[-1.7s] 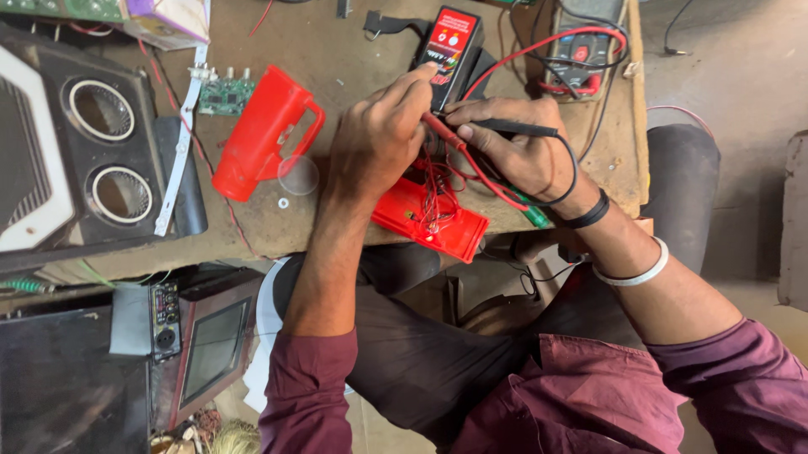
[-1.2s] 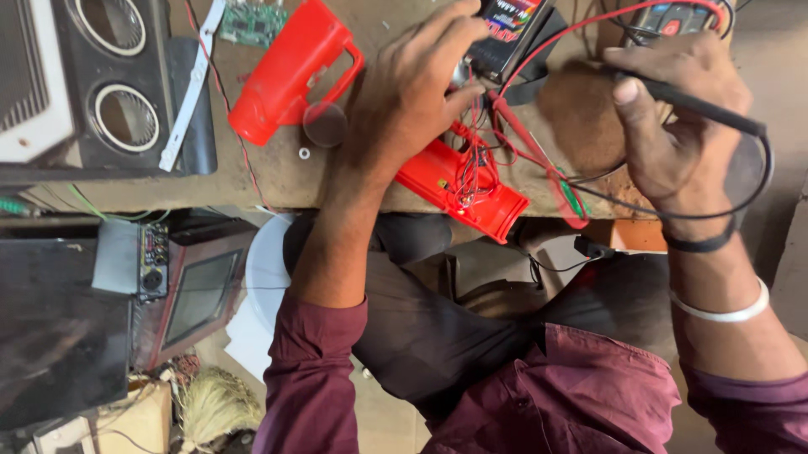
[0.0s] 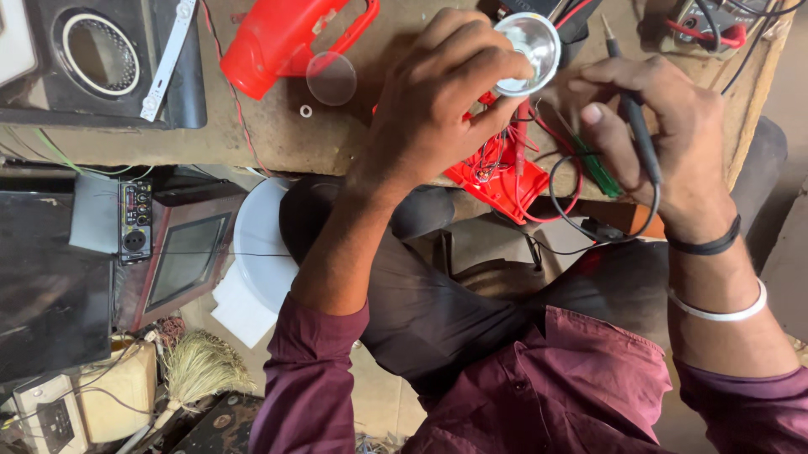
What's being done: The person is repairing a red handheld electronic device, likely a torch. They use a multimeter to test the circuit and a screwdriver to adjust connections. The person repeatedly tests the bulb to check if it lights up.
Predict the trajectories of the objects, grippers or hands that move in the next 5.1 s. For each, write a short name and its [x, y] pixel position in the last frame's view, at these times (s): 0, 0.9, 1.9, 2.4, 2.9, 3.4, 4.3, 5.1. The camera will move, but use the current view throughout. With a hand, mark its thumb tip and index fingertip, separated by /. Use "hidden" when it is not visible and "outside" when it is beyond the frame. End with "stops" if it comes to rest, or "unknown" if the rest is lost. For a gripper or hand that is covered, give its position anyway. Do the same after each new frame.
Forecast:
black multimeter probe: [634, 113] [567, 177] [597, 95] [602, 97] [604, 88] [600, 90] [591, 98] [586, 94]
silver torch reflector with bulb: [524, 53] [477, 80] [502, 110] [508, 112] [516, 112] [522, 112] [482, 74] [511, 6]
red torch half with wiring: [486, 164] [489, 159] [480, 124] [479, 122] [480, 125] [476, 116] [480, 133] [486, 131]
left hand: [516, 95]/[518, 71] [460, 112]/[464, 91] [477, 108]/[478, 112] [482, 112]/[482, 114] [479, 115]/[491, 115] [483, 121]/[497, 116] [503, 114]/[449, 81] [538, 52]/outside
right hand: [592, 108]/[594, 78] [529, 177]/[538, 144] [539, 95]/[555, 87] [543, 96]/[558, 92] [541, 88]/[562, 78] [546, 81]/[562, 79] [531, 88]/[558, 86] [532, 89]/[555, 77]

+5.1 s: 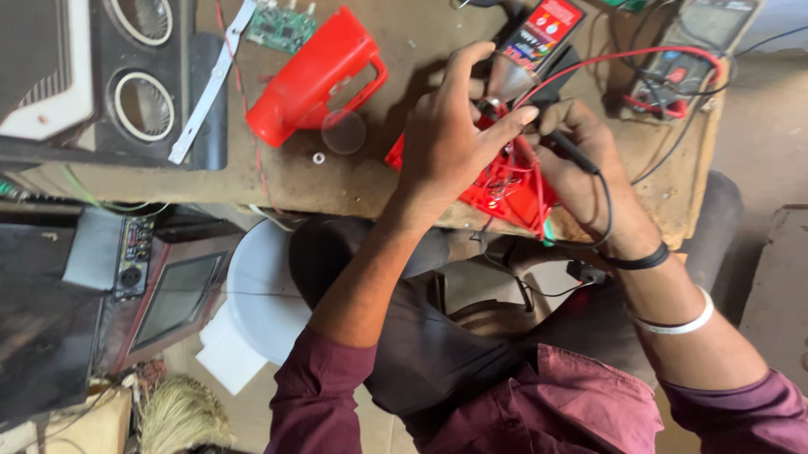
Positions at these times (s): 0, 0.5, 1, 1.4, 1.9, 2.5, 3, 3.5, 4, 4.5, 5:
black multimeter probe: [569, 149] [564, 146] [606, 145] [595, 177] [591, 172] [599, 185] [589, 187] [581, 187] stops
silver torch reflector with bulb: [508, 78] [468, 124] [461, 125] [464, 125] [468, 127] [469, 127] [469, 126] [470, 125] [470, 124] [478, 111] [467, 94]
left hand: [529, 114]/[489, 47] [464, 131]/[459, 108] [454, 133]/[453, 103] [459, 134]/[454, 107] [462, 134]/[457, 108] [464, 130]/[457, 108] [462, 134]/[457, 107] [457, 136]/[454, 106] [459, 136]/[454, 107] [468, 136]/[455, 114] [477, 131]/[446, 133]
right hand: [524, 143]/[543, 134] [529, 148]/[539, 131] [628, 119]/[570, 115] [552, 168]/[558, 150] [549, 167]/[552, 156] [555, 177]/[560, 170] [544, 175]/[551, 164] [539, 182]/[551, 169] [538, 183]/[550, 164] [535, 183]/[541, 171] [536, 183]/[540, 164]

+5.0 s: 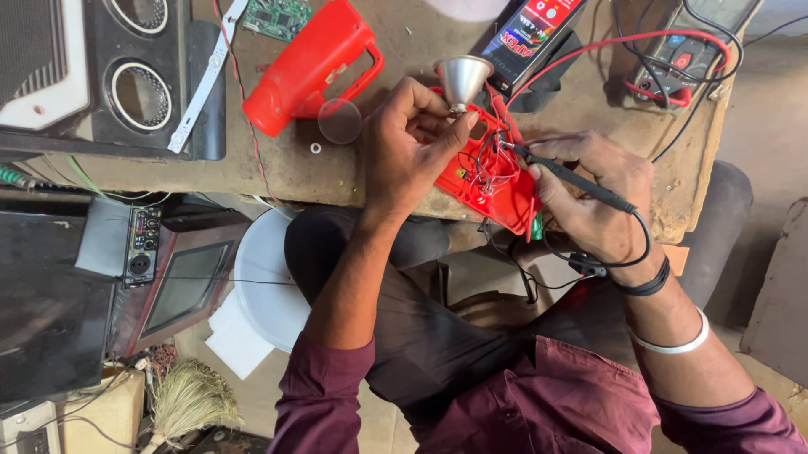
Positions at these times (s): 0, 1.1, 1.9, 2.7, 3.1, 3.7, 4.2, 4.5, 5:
black multimeter probe: [578, 180] [578, 182] [611, 167] hidden hidden hidden hidden hidden hidden
silver torch reflector with bulb: [463, 78] [463, 87] [454, 88] [443, 83] [451, 88] [445, 86] [444, 86] [442, 83] [399, 89]
left hand: [473, 117]/[442, 119] [467, 124]/[439, 120] [456, 124]/[434, 117] [450, 117]/[428, 107] [442, 112]/[428, 101] [440, 111]/[429, 107] [440, 112]/[430, 108] [467, 92]/[446, 88] [522, 103]/[495, 92]
right hand: [535, 170]/[539, 150] [534, 171]/[541, 152] [586, 153]/[588, 128] [520, 116]/[528, 114] [530, 109]/[538, 129] [512, 116]/[517, 119] [509, 113]/[522, 121] [513, 110]/[517, 115] [527, 111]/[536, 117]

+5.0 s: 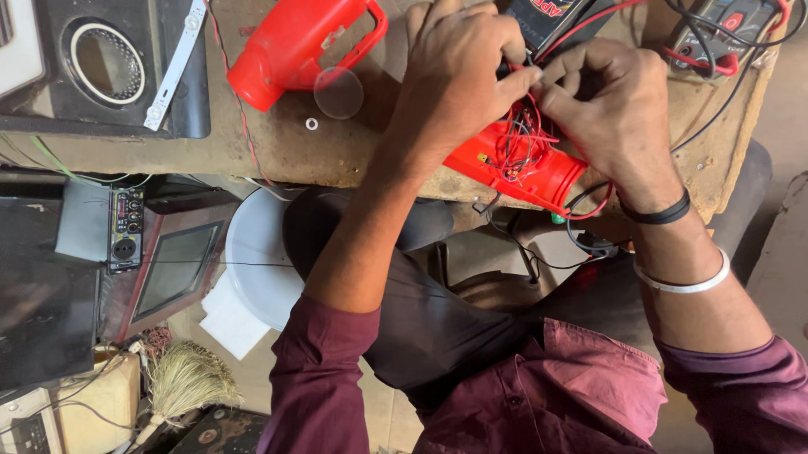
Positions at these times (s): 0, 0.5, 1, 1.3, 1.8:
left hand: [541, 71]/[512, 59] [535, 93]/[522, 91] [531, 110]/[517, 95] [525, 102]/[505, 101] [524, 100]/[504, 98]
right hand: [544, 82]/[553, 88] [562, 85]/[563, 55] [545, 100]/[550, 96] [567, 97]/[566, 93] [551, 95]/[560, 79]

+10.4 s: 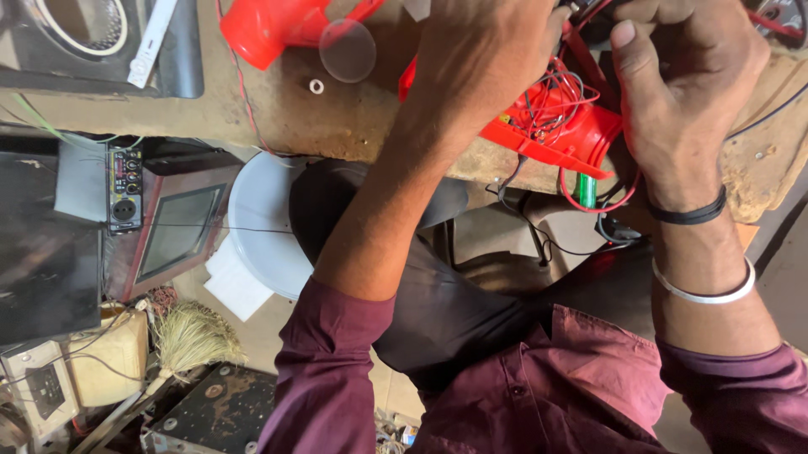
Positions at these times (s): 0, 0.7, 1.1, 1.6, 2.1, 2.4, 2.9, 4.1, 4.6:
black multimeter probe: hidden hidden [695, 87] [691, 68] [611, 64] [608, 60] [608, 54] [602, 50] [604, 46]
left hand: [564, 17]/[545, 1] [564, 13]/[538, 6] [552, 15]/[538, 9] [559, 17]/[539, 12] [545, 18]/[533, 11] [549, 16]/[537, 5] [538, 20]/[535, 13] [532, 10]/[531, 8] [543, 6]/[530, 9]
right hand: [629, 36]/[627, 38] [612, 25]/[623, 28] [680, 68]/[700, 37] [670, 77]/[692, 53] [601, 62]/[625, 49] [602, 61]/[607, 44] [602, 56]/[614, 29] [602, 48]/[598, 35] [608, 35]/[608, 53]

